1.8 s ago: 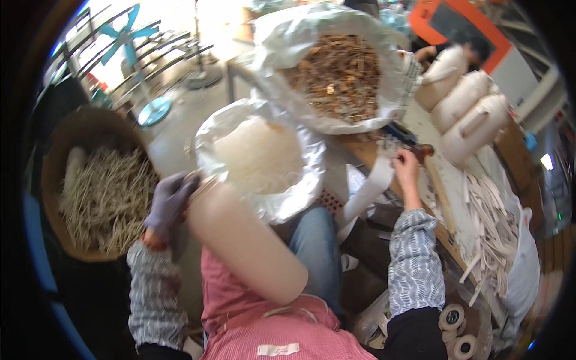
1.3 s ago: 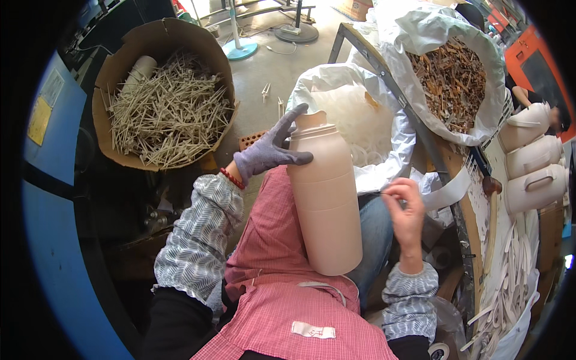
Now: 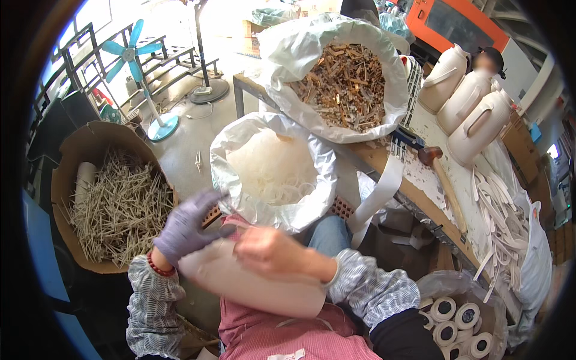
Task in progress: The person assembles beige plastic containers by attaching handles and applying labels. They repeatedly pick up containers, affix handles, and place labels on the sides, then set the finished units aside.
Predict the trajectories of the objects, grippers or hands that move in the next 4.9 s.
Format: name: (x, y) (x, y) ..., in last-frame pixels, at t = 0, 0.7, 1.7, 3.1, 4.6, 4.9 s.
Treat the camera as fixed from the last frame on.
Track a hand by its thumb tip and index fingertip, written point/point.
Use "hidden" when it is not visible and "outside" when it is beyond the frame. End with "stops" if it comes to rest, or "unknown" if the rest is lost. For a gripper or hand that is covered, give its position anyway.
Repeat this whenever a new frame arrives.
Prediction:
beige plastic flask body: (254, 279) (295, 296) (291, 301) (274, 281) (278, 285) (286, 289)
small copper trim piece: hidden (336, 121) (271, 261) (271, 300) (273, 306) (314, 273)
left hand: (231, 228)/(227, 194) (274, 268)/(265, 257) (267, 271)/(272, 261) (269, 320)/(262, 287) (266, 322)/(268, 299) (269, 324)/(276, 302)
right hand: (244, 259)/(240, 253) (334, 126)/(340, 126) (285, 262)/(287, 261) (285, 305)/(282, 297) (283, 320)/(278, 303) (294, 321)/(284, 300)

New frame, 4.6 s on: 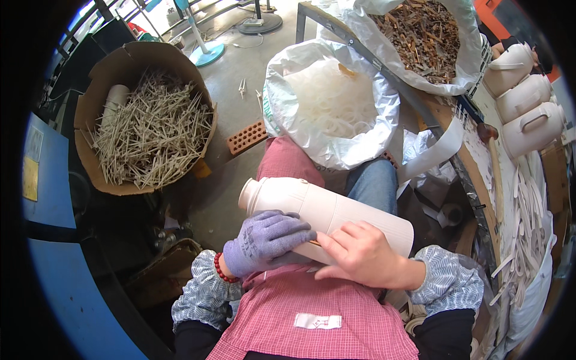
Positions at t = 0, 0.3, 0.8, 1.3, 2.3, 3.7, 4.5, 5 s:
beige plastic flask body: (326, 219) (332, 225) (382, 231) (440, 183) (440, 182) (380, 201) (349, 175) (347, 166)
wooden-handled mallet: (494, 162) (494, 162) (494, 162) (494, 162) (500, 147) (512, 185) stops
round beige base cap: hidden hidden hidden hidden hidden (384, 263) (443, 180) (408, 177)
small copper trim piece: (314, 242) (366, 213) (427, 173) (461, 146) (460, 148) (395, 238) (309, 117) hidden
left hand: (300, 260)/(311, 234) (303, 263)/(319, 238) (304, 221)/(305, 174) (413, 108)/(411, 106) (416, 101)/(407, 98) (305, 239)/(315, 213) (235, 165)/(247, 163) (223, 138)/(227, 125)
right hand: (321, 262)/(321, 239) (331, 265)/(328, 238) (408, 222)/(402, 199) (463, 152)/(458, 152) (492, 142)/(492, 142) (401, 262)/(399, 256) (429, 207)/(444, 188) (401, 176)/(397, 167)

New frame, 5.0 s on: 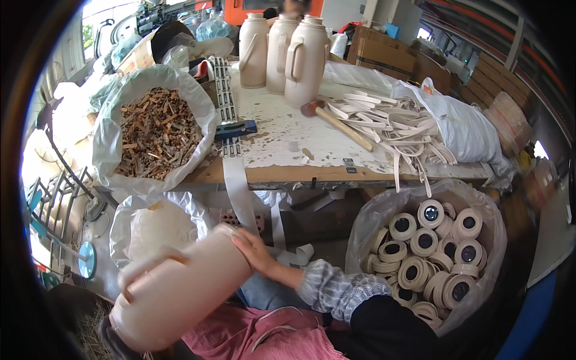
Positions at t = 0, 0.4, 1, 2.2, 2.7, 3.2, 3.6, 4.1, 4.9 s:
beige plastic flask body: (180, 292) (212, 304) (202, 295) (179, 355) outside (96, 301) (272, 91) (265, 64) (241, 74)
beige plastic flask body: hidden hidden hidden hidden outside outside outside outside (130, 339)
beige carrying strap handle: hidden hidden (365, 109) (169, 245) (121, 280) (168, 314) (264, 70) hidden hidden
left hand: (120, 339)/(116, 331) (160, 314)/(145, 274) (215, 323)/(208, 328) (192, 302)/(194, 294) (161, 336)/(161, 322) outside outside outside (97, 347)/(92, 344)
right hand: (227, 250)/(222, 245) (334, 190)/(337, 182) (390, 168)/(383, 158) (232, 258)/(224, 257) (182, 259)/(181, 269) (148, 203)/(156, 214) (310, 83)/(315, 85) (266, 87)/(279, 73) (163, 300)/(158, 295)

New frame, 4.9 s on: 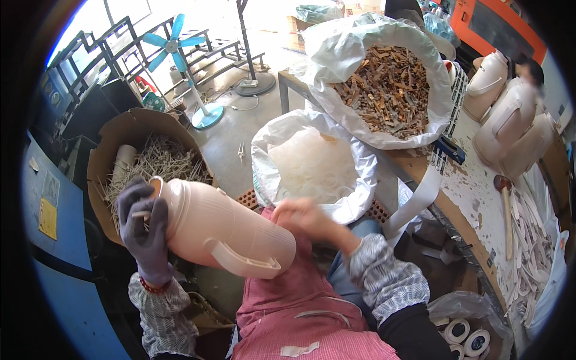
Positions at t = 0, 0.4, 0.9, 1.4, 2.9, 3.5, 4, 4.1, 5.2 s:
beige plastic flask body: (220, 229) (229, 239) (112, 143) (360, 210) (311, 218) (297, 262) (313, 295) stops
translucent sealing ring: hidden (341, 183) (371, 183) (422, 202) hidden hidden hidden hidden hidden
small copper trim piece: hidden hidden hidden hidden hidden (390, 110) (311, 224) (312, 234) (308, 252)
left hand: (169, 206)/(164, 199) (201, 248)/(184, 248) (124, 153)/(106, 143) (382, 223)/(386, 184) (242, 220)/(229, 218) (268, 251)/(257, 222) (303, 246)/(304, 228) (310, 241)/(312, 226) (304, 261)/(310, 252)
right hand: (282, 220)/(281, 211) (340, 187)/(340, 182) (375, 192)/(369, 195) (424, 207)/(413, 208) (399, 127)/(397, 123) (395, 120)/(397, 119) (329, 223)/(323, 218) (318, 236)/(314, 230) (321, 256)/(322, 252)

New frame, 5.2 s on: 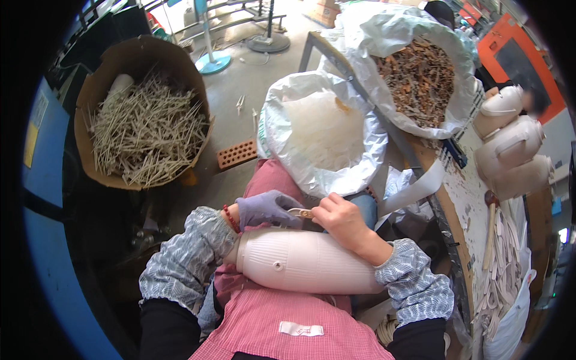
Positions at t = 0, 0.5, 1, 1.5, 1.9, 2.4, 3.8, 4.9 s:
beige plastic flask body: (306, 261) (329, 257) (337, 242) (316, 258) (308, 248) (306, 248) (346, 220) (331, 183)
round beige base cap: hidden hidden hidden hidden hidden hidden (402, 321) (407, 191)
small copper trim piece: hidden hidden (419, 95) (316, 232) (299, 272) (305, 276) hidden hidden
left hand: (300, 222)/(304, 215) (313, 229)/(311, 221) (304, 229)/(315, 212) (304, 247)/(309, 234) (282, 294)/(291, 263) (280, 287)/(297, 269) (325, 131)/(328, 120) (210, 164)/(228, 162)
right hand: (317, 220)/(320, 216) (383, 120)/(382, 115) (415, 95)/(419, 93) (315, 235)/(311, 228) (311, 279)/(307, 269) (311, 290)/(306, 276) (405, 319)/(409, 318) (397, 212)/(409, 192)

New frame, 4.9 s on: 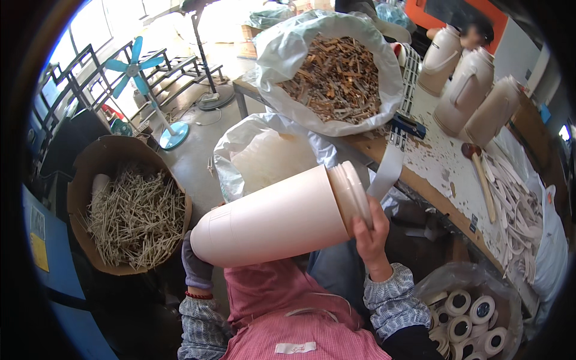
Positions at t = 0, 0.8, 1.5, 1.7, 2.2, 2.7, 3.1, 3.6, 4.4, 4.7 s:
beige plastic flask body: (270, 220) (271, 301) (273, 238) (274, 239) (270, 238) (272, 237) (265, 242) (269, 238) (275, 239) (267, 262)
white label backing strip: (388, 169) (388, 169) (377, 158) (379, 158) (386, 173) (389, 175) (392, 185) stops
round beige base cap: (353, 196) (328, 260) (312, 296) (315, 294) (312, 296) (314, 294) (310, 298) (305, 299) (306, 299) (318, 287)
small dark sticker label: hidden hidden hidden hidden hidden (400, 145) (356, 175) (265, 232) (268, 218) hidden
left hand: (189, 233)/(202, 227) (213, 347)/(226, 347) (236, 169)/(239, 172) (234, 174)/(232, 179) (222, 188)/(222, 179) (226, 186)/(224, 173) (230, 205)/(214, 170) (248, 207)/(242, 178) (255, 224)/(244, 182) (237, 193)/(234, 169)
right hand: (350, 220)/(357, 195) (294, 249)/(281, 254) (389, 133)/(392, 127) (392, 133)/(396, 126) (396, 147)/(397, 146) (396, 146)/(396, 141) (403, 156)/(402, 153) (272, 223)/(273, 220) (271, 214)/(282, 199) (251, 247)/(244, 238)

